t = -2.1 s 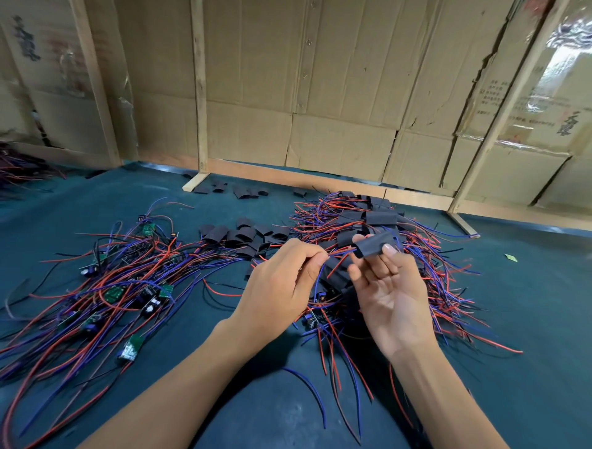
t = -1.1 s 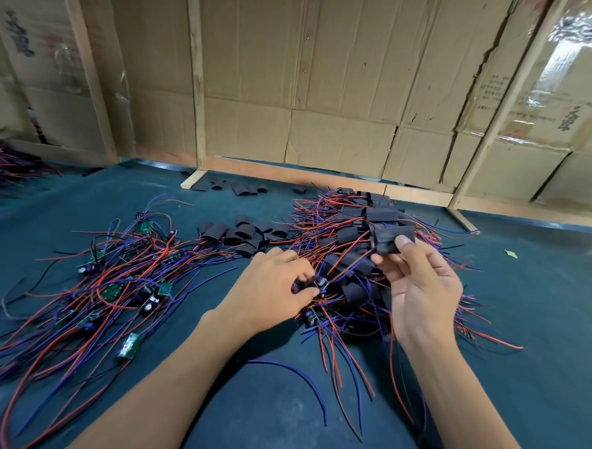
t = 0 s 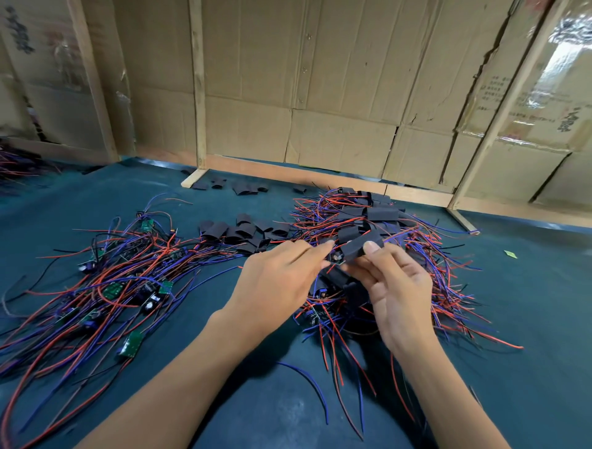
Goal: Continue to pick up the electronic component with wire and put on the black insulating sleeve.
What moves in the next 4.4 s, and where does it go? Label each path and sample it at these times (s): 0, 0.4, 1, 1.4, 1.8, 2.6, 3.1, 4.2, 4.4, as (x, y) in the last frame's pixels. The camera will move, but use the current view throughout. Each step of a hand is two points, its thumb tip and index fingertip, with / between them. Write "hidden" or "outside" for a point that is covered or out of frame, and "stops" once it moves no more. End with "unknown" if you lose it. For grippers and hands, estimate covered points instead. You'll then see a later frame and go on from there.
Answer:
black insulating sleeve: (361, 245) (358, 245) (346, 252) (358, 243) (402, 190) (396, 204) stops
small circuit board with wires: (337, 256) (335, 250) (341, 255) (354, 244) (400, 190) hidden hidden hidden hidden
small circuit board with wires: hidden hidden hidden hidden hidden hidden hidden (330, 261) (351, 247)
left hand: (322, 258)/(326, 240) (322, 250)/(315, 258) (322, 258)/(314, 270) (325, 263)/(335, 249) (256, 245)/(244, 219) (199, 240)/(209, 220) (143, 254)/(144, 252) (279, 162)/(277, 170) (325, 239)/(314, 216)
right hand: (367, 248)/(373, 259) (363, 249)/(359, 252) (346, 255)/(354, 264) (360, 250)/(358, 251) (407, 196)/(413, 192) (310, 287)/(302, 276) (309, 291)/(299, 284) (316, 259)/(311, 267) (332, 249)/(320, 283)

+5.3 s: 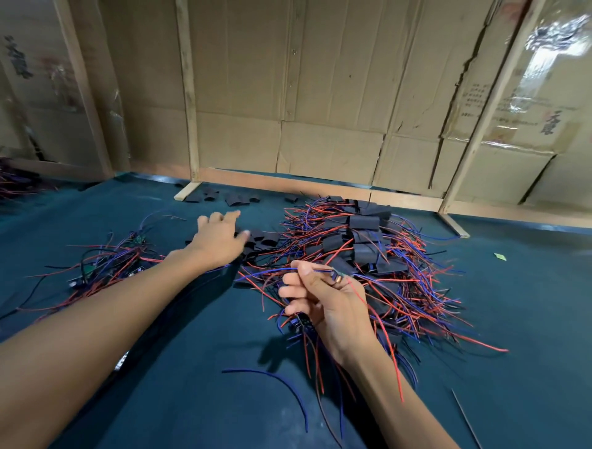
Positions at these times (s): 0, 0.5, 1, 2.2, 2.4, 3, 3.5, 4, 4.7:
small circuit board with wires: (336, 277) (344, 258) (340, 259) (375, 261) (371, 264) (375, 265) (378, 264) (352, 274) (377, 271)
black insulating sleeve: hidden hidden hidden (276, 254) (279, 261) (279, 263) (277, 265) (284, 268) (276, 270)
left hand: (244, 234)/(236, 214) (251, 241)/(238, 238) (250, 238)/(245, 213) (279, 265)/(283, 235) (279, 267)/(290, 241) (287, 273)/(288, 242) (287, 276)/(290, 246) (291, 280)/(295, 253) (279, 283)/(290, 256)
right hand: (297, 268)/(286, 269) (306, 267)/(300, 270) (296, 275)/(297, 274) (318, 264)/(323, 256) (316, 266)/(317, 260) (330, 268)/(330, 257) (332, 268)/(331, 256) (315, 274)/(312, 262) (314, 268)/(311, 264)

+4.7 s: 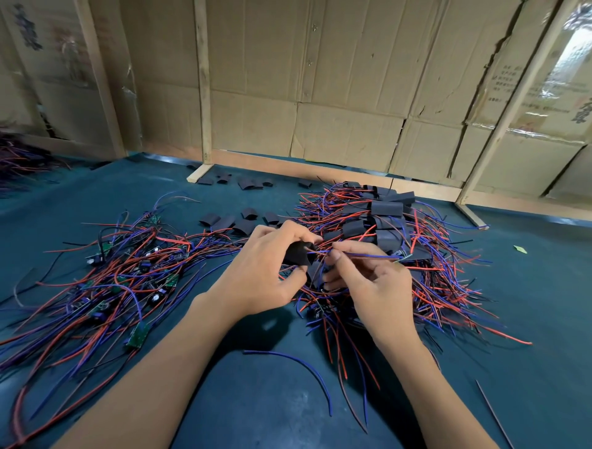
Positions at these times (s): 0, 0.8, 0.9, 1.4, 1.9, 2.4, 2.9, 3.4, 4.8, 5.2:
small circuit board with wires: (405, 258) (415, 269) (418, 276) (419, 291) (406, 291) (366, 240) (322, 247) (324, 251) hidden hidden
black insulating sleeve: (297, 254) (299, 252) (299, 252) (308, 257) (310, 261) (277, 226) (306, 248) (316, 256) hidden hidden
left hand: (300, 267)/(313, 239) (302, 268)/(316, 238) (302, 268)/(317, 238) (305, 271)/(321, 242) (309, 260)/(315, 256) (273, 225)/(282, 220) (307, 255)/(312, 229) (317, 259)/(323, 234) (240, 224)/(221, 198) (194, 240)/(180, 235)
right hand: (337, 253)/(335, 248) (326, 264)/(327, 263) (326, 267)/(329, 264) (325, 268)/(333, 265) (325, 259)/(326, 261) (363, 235)/(353, 233) (333, 250)/(331, 248) (333, 253)/(329, 246) (302, 284)/(297, 283) (307, 283)/(303, 280)

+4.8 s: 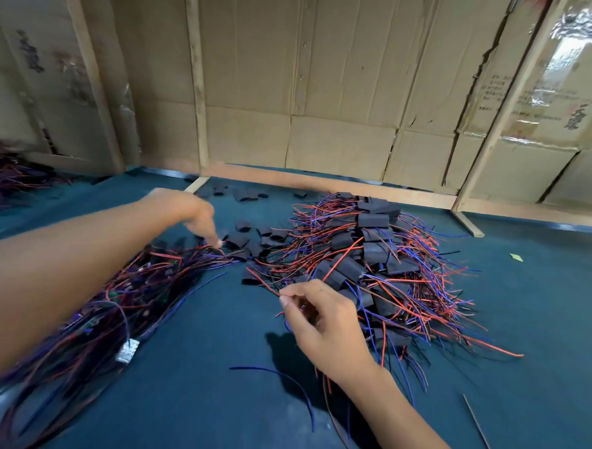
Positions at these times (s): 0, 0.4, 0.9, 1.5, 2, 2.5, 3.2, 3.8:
small circuit board with wires: hidden hidden hidden (203, 137) (303, 241) (346, 250) (352, 258) (379, 275)
left hand: (231, 237)/(214, 212) (185, 254)/(172, 249) (169, 261)/(164, 253) (204, 138)/(190, 148) (295, 239)/(297, 230) (290, 253)/(295, 248) (284, 246)/(292, 245) (281, 244)/(291, 244)
right hand: (287, 299)/(282, 297) (293, 297)/(288, 294) (288, 299)/(284, 296) (292, 293)/(288, 288) (307, 268)/(320, 244) (345, 256)/(342, 251) (355, 259)/(350, 251) (335, 256)/(328, 257)

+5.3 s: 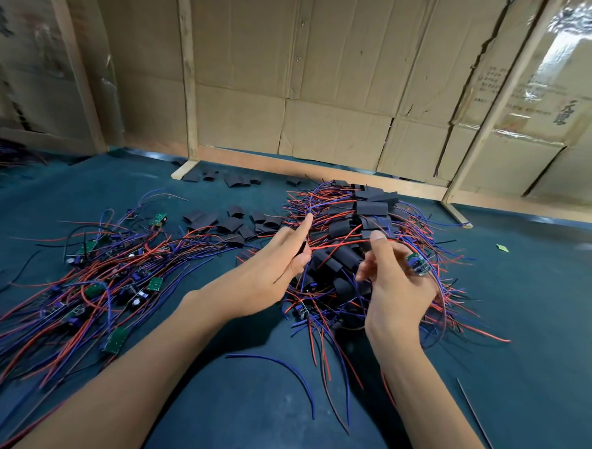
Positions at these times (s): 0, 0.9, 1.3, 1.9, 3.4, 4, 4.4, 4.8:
small circuit board with wires: (418, 264) (398, 266) (415, 266) (409, 267) (419, 268) (391, 270) (360, 266) (343, 243)
left hand: (307, 254)/(315, 214) (305, 255)/(320, 236) (307, 257)/(298, 260) (312, 262)/(312, 237) (311, 258)/(310, 229) (312, 258)/(314, 229) (299, 254)/(309, 248) (304, 254)/(309, 241)
right hand: (374, 235)/(373, 254) (356, 235)/(353, 251) (375, 229)/(366, 249) (368, 232)/(364, 254) (369, 241)/(361, 235) (344, 240)/(335, 249) (321, 255)/(327, 238) (349, 239)/(344, 247)

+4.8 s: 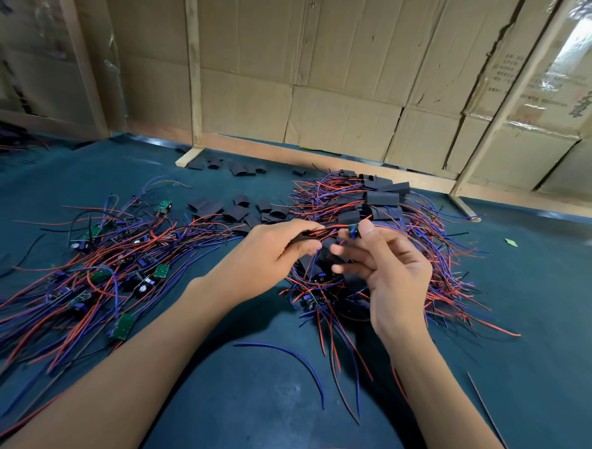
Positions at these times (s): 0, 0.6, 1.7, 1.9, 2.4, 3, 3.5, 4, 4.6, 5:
small circuit board with wires: (356, 231) (334, 250) (327, 247) (329, 247) (325, 258) (314, 259) (330, 247) (334, 237) (365, 158) (413, 154)
black insulating sleeve: (305, 237) (312, 258) (315, 250) (316, 250) (318, 262) (308, 261) (322, 251) (332, 236) (365, 158) (413, 154)
left hand: (314, 242)/(319, 229) (324, 235)/(341, 258) (316, 258)/(332, 210) (317, 260)/(333, 212) (333, 269)/(343, 216) (316, 271)/(333, 219) (320, 274)/(326, 234) (311, 227)/(317, 230) (340, 148)/(346, 154) (380, 155)/(390, 158)
right hand: (363, 227)/(357, 235) (343, 232)/(347, 262) (336, 234)/(332, 254) (336, 236)/(330, 250) (327, 248)/(328, 248) (319, 261)/(315, 243) (348, 239)/(346, 232) (359, 236)/(360, 227) (324, 248)/(322, 234) (308, 261)/(298, 248)

